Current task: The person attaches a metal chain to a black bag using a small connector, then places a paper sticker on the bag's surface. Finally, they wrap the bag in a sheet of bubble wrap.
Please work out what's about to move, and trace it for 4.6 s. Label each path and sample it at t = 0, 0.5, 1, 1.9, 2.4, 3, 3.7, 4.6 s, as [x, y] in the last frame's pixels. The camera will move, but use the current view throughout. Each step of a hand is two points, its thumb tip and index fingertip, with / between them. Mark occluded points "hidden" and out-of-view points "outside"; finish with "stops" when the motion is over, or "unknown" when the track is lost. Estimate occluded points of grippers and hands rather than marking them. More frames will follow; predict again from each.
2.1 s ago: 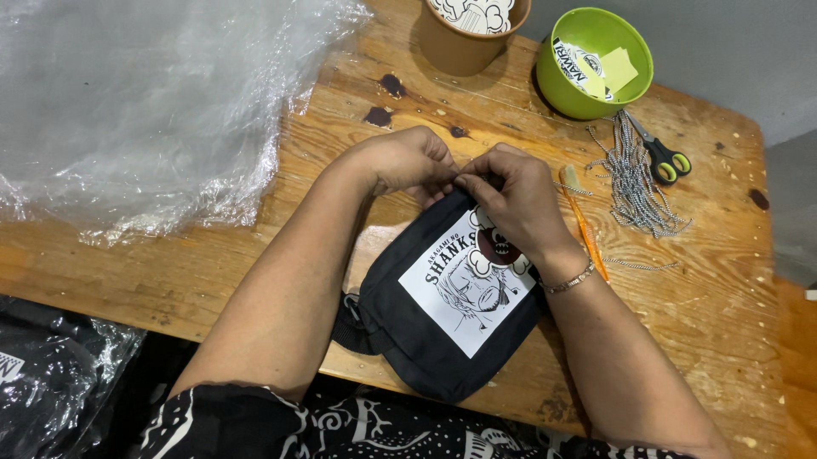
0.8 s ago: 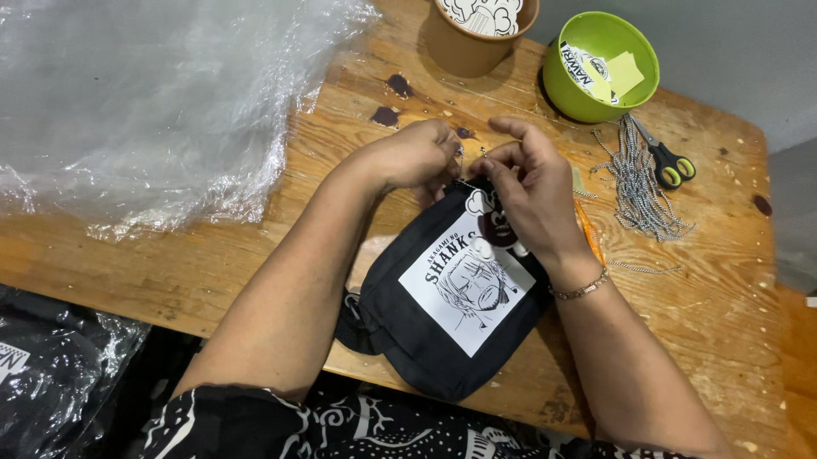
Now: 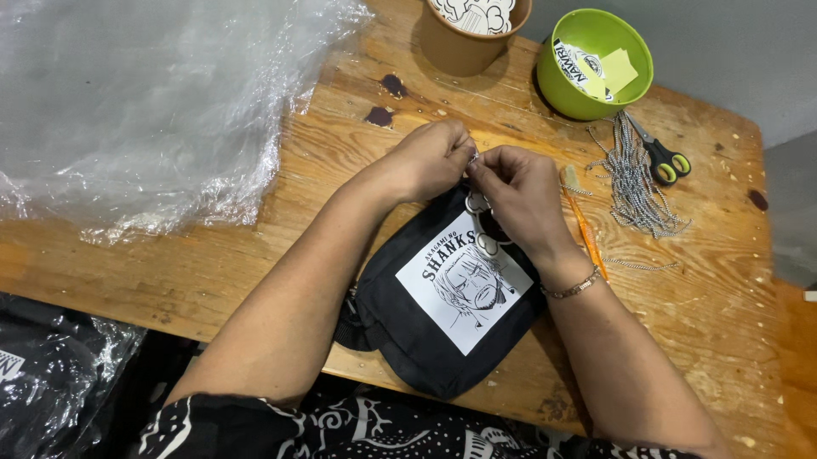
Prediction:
short metal ball chain: [474, 158] [477, 152] [485, 148] [488, 150] [485, 155] [485, 152] [484, 156] [478, 169]
left hand: [469, 147]/[457, 164] [475, 143]/[468, 155] [474, 152]/[468, 164] [476, 166]/[476, 161] [477, 169]/[477, 165] [477, 169]/[477, 165] [478, 161]/[478, 158] [469, 164]/[473, 163]
right hand: [469, 168]/[464, 169] [467, 166]/[460, 167] [477, 159]/[473, 159] [485, 156]/[481, 156] [488, 158]/[485, 147] [482, 160]/[479, 156] [485, 156]/[484, 150] [480, 173]/[480, 158]

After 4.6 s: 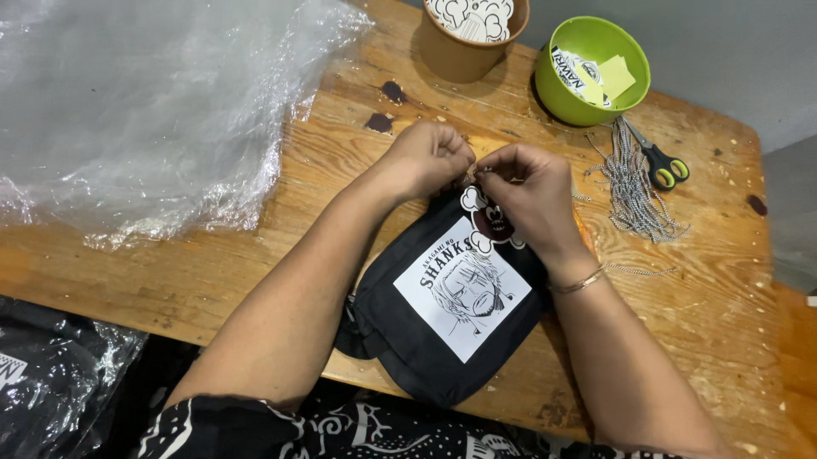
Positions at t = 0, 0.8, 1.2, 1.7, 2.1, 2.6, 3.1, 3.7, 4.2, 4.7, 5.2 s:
skull and crossbones tag: [493, 219] [484, 220] [487, 215] [492, 200] [493, 204] [488, 205] [488, 205] [491, 203] [493, 207] [493, 209] [485, 205]
left hand: [467, 167]/[471, 167] [470, 159]/[467, 146] [462, 159]/[465, 146] [464, 158]/[465, 153] [457, 164]/[462, 161] [464, 159]/[468, 147] [480, 160]/[486, 136] [473, 160]/[473, 163] [475, 167]/[473, 170] [486, 178]/[475, 177] [469, 176]/[475, 168]
right hand: [478, 177]/[478, 162] [468, 166]/[472, 163] [477, 173]/[481, 159] [469, 172]/[473, 161] [470, 175]/[470, 166] [461, 176]/[470, 167] [465, 173]/[471, 166] [479, 166]/[480, 158] [480, 171]/[482, 159] stops

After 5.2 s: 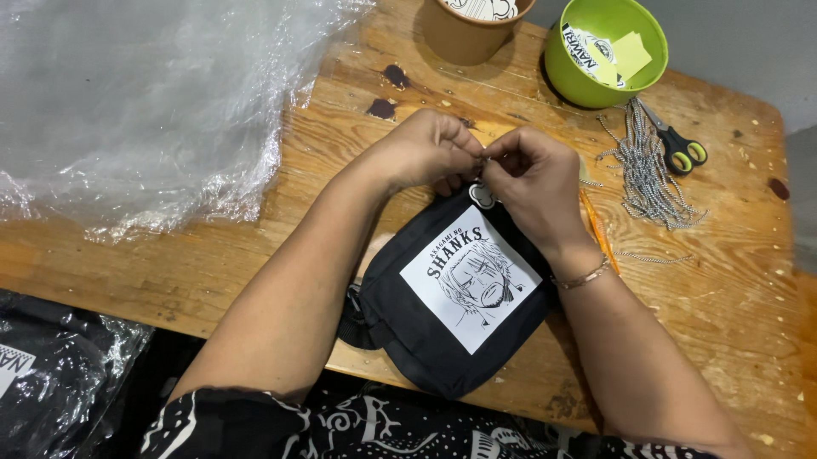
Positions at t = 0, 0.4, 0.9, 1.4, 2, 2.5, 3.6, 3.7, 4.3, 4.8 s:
black pouch with Shanks print: [458, 288] [459, 288] [460, 288] [462, 288] [463, 287] [464, 293] [472, 249] [470, 232] [465, 211] [468, 214]
skull and crossbones tag: [492, 195] [484, 194] [489, 182] [496, 183] [492, 183] [498, 183] [521, 199] [522, 189] [520, 183] [529, 193]
left hand: [474, 165]/[480, 157] [479, 151]/[480, 155] [477, 139]/[474, 152] [471, 140]/[470, 150] [480, 165]/[469, 147] [473, 212]/[482, 174] [457, 234]/[449, 168] [454, 215]/[442, 148] [497, 240]/[456, 151] [503, 228]/[468, 151]
right hand: [488, 163]/[483, 150] [486, 155]/[478, 152] [483, 164]/[484, 159] [468, 200]/[475, 184] [483, 185]/[476, 170] [489, 196]/[495, 177] [524, 243]/[530, 172] [521, 234]/[537, 171] [519, 203]/[532, 150] [517, 220]/[525, 154]

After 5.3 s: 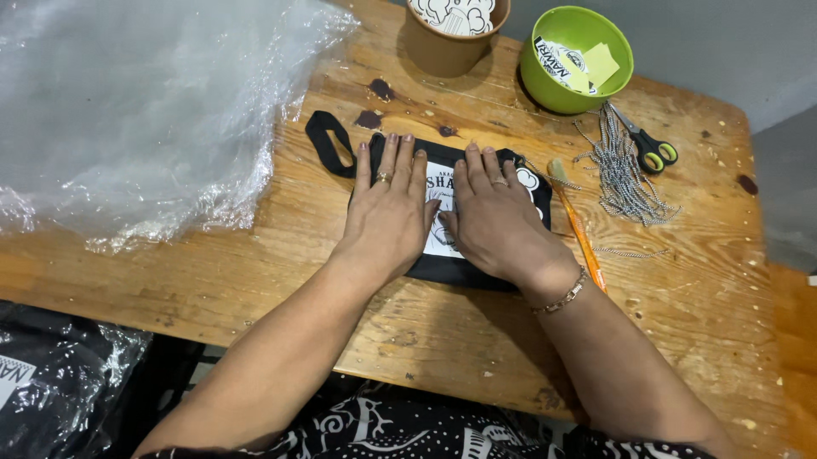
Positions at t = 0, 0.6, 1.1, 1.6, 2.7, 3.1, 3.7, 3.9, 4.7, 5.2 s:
white NAWRI sticker: [551, 61] [551, 61] [551, 61] [551, 61] [591, 40] [529, 127] [468, 180] [463, 188] [447, 183] [421, 221]
left hand: [440, 201]/[423, 152] [430, 199]/[422, 152] [441, 201]/[425, 174] [544, 72]/[543, 97] [579, 24]/[544, 23] [535, 89]/[525, 101] [452, 179]/[452, 173] [454, 194]/[453, 183] [445, 161]/[441, 162] [380, 198]/[386, 202]
right hand: [442, 213]/[460, 168] [440, 218]/[434, 172] [483, 179]/[481, 179] [601, 62]/[595, 66] [593, 60]/[596, 52] [546, 140]/[543, 135] [492, 177]/[485, 168] [472, 183]/[462, 178] [455, 199]/[455, 193] [443, 221]/[432, 219]

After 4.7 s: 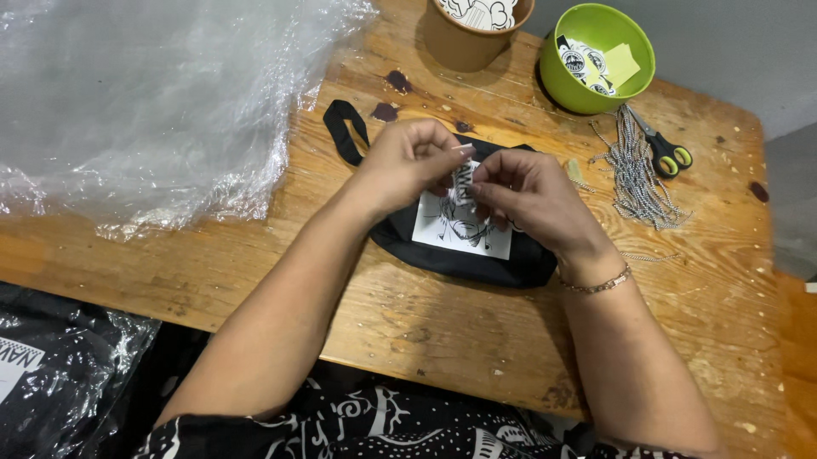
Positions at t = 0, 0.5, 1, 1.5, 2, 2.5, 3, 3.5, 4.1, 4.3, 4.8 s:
white NAWRI sticker: [465, 179] [433, 215] [428, 236] [426, 236] [422, 234] [418, 234] [401, 228] [399, 233] [400, 234] [395, 219] [395, 219]
left hand: [464, 155]/[460, 157] [396, 191]/[403, 195] [416, 227]/[412, 213] [410, 231]/[409, 215] [404, 214]/[405, 211] [393, 210]/[405, 207] [391, 192]/[405, 198] [398, 226]/[404, 209] [389, 233]/[390, 208] [398, 185]/[387, 181] [404, 132]/[386, 130]
right hand: [472, 194]/[472, 188] [460, 216]/[448, 214] [449, 233]/[443, 227] [458, 237]/[447, 232] [453, 247]/[446, 229] [445, 241]/[440, 226] [433, 233]/[427, 222] [429, 239]/[423, 228] [448, 216]/[440, 206] [504, 164]/[497, 150] [521, 185]/[529, 166]

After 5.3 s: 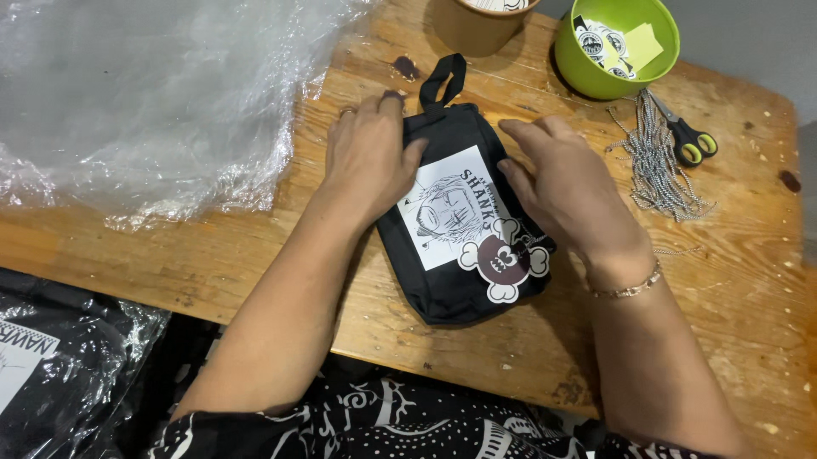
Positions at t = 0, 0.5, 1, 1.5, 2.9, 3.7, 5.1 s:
black pouch with Shanks print: [460, 213] [461, 239] [480, 259] [478, 240] [479, 209] [475, 212] [471, 219]
clear plastic bag: [156, 84] [156, 84] [156, 84] [156, 84] [156, 84] [139, 91] [251, 157]
left hand: [422, 141]/[395, 119] [428, 154]/[430, 143] [474, 168]/[484, 159] [466, 149]/[471, 133] [412, 117]/[405, 133] [247, 124]/[219, 98] [397, 82]/[390, 84]
right hand: [503, 161]/[504, 121] [499, 191]/[498, 147] [502, 138]/[479, 138] [498, 160]/[492, 150] [520, 137]/[519, 131] [504, 146]/[509, 126] [427, 205]/[450, 105]

